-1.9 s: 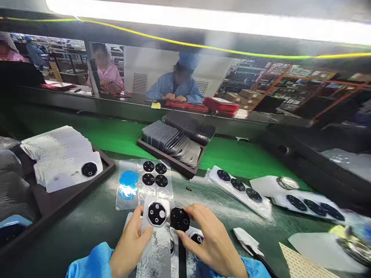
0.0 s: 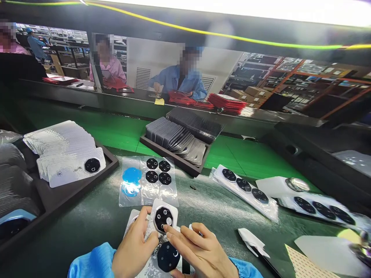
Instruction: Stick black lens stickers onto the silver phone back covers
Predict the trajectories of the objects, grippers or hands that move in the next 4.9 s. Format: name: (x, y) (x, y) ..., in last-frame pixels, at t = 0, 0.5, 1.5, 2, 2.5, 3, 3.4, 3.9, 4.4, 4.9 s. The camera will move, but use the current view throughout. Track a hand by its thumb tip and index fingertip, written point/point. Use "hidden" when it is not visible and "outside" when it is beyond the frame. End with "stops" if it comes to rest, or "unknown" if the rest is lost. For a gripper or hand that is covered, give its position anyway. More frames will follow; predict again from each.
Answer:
silver phone back cover: (154, 250) (156, 249) (160, 247) (162, 247) (160, 248) (162, 249) (162, 251) (162, 251) stops
black lens sticker: (168, 257) (171, 259) (190, 210) (184, 212) (182, 214) (169, 221) (168, 221) stops
left hand: (159, 232)/(161, 213) (158, 233)/(162, 215) (164, 224)/(163, 207) (165, 226)/(165, 209) (165, 223)/(164, 207) (164, 227)/(164, 209) stops
right hand: (172, 270)/(165, 234) (174, 271)/(169, 234) (190, 217)/(191, 203) (185, 219)/(188, 205) (183, 221)/(186, 206) (171, 231)/(171, 212) (171, 231)/(170, 212) (171, 230)/(171, 214) (170, 231)/(170, 213) (165, 232)/(167, 213)

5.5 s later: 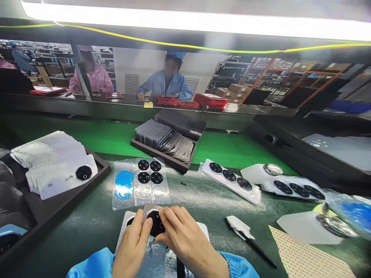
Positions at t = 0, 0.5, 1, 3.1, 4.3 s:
silver phone back cover: (154, 250) (150, 250) (149, 247) (58, 175) (56, 174)
black lens sticker: (155, 222) (154, 221) (153, 219) (75, 166) (82, 167)
left hand: (151, 223)/(148, 210) (151, 217)/(154, 215) (147, 211)/(154, 209) (69, 173)/(73, 172) (71, 171)/(78, 155)
right hand: (153, 234)/(157, 220) (155, 245)/(158, 202) (164, 214)/(159, 207) (182, 221)/(170, 213) (184, 211)/(172, 213)

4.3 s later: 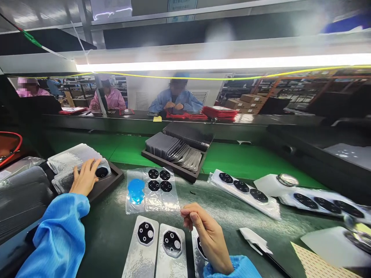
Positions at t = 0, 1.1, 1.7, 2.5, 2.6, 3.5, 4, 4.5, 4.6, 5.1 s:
silver phone back cover: hidden (140, 257) (144, 257) (147, 255) (145, 254) (157, 246) stops
black lens sticker: (166, 186) (165, 185) (166, 185) (166, 188) (166, 188) (177, 214) stops
left hand: (93, 175)/(99, 162) (143, 266)/(149, 223) (145, 265)/(148, 227) (148, 236)/(151, 223) (147, 232)/(151, 221) (156, 227)/(160, 218) (157, 224)/(161, 217) stops
right hand: (191, 212)/(180, 215) (166, 190)/(164, 181) (164, 187)/(164, 180) (170, 194)/(162, 182) (170, 194)/(163, 183) (181, 222)/(175, 204) (181, 220)/(176, 203) (180, 220)/(176, 205) stops

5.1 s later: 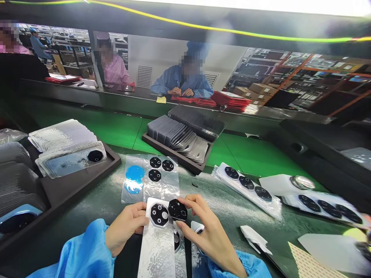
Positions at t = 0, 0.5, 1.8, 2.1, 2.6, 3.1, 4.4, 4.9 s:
silver phone back cover: (157, 242) (158, 238) (158, 240) (158, 240) (158, 240) (159, 241) (163, 247) (163, 247)
black lens sticker: (178, 210) (177, 210) (177, 211) (177, 211) (176, 211) (176, 212) (164, 220) (164, 220)
right hand: (181, 217)/(177, 201) (182, 218)/(177, 202) (181, 219)/(177, 203) (181, 219)/(176, 203) (181, 219)/(176, 203) (181, 221)/(176, 203) (169, 231)/(162, 209) (169, 230)/(162, 209)

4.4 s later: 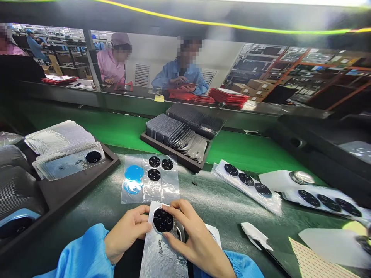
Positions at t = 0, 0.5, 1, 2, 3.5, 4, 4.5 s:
silver phone back cover: (163, 248) (163, 248) (152, 251) (146, 247) (159, 244) (67, 164) (73, 163)
black lens sticker: (163, 220) (164, 220) (159, 223) (155, 220) (165, 240) (95, 155) (94, 158)
left hand: (159, 226)/(163, 214) (160, 224)/(163, 214) (155, 220)/(158, 219) (153, 211)/(154, 219) (170, 228)/(155, 233) (98, 152)/(97, 153) (157, 221)/(155, 201)
right hand: (169, 231)/(161, 209) (169, 230)/(161, 209) (161, 234)/(159, 212) (171, 212)/(165, 203) (172, 228)/(176, 240) (196, 214)/(183, 208) (185, 209)/(183, 214)

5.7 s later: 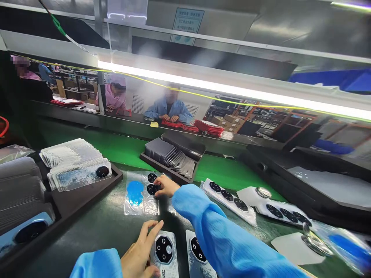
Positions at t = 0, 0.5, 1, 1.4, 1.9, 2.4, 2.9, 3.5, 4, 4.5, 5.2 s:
silver phone back cover: (165, 264) (160, 262) (157, 258) (162, 258) (174, 242) (173, 235) (174, 237) (174, 238) stops
black lens sticker: (152, 189) (152, 189) (151, 191) (177, 205) (188, 211) (187, 213) (186, 214) (186, 215) (186, 215) (185, 216) (181, 222)
left hand: (151, 275)/(162, 223) (155, 272)/(156, 225) (158, 261)/(159, 233) (158, 250)/(160, 231) (165, 236)/(167, 223) (166, 231)/(167, 220) (167, 231)/(167, 221) (168, 230)/(168, 220) (166, 232)/(167, 221) stops
right hand: (154, 188)/(154, 184) (151, 187)/(152, 183) (154, 197)/(150, 185) (179, 214)/(176, 200) (187, 222)/(186, 209) (187, 224)/(185, 212) (186, 225)/(184, 213) (186, 226)/(183, 212) (186, 226)/(183, 213) (185, 226)/(183, 214) (182, 234)/(180, 219)

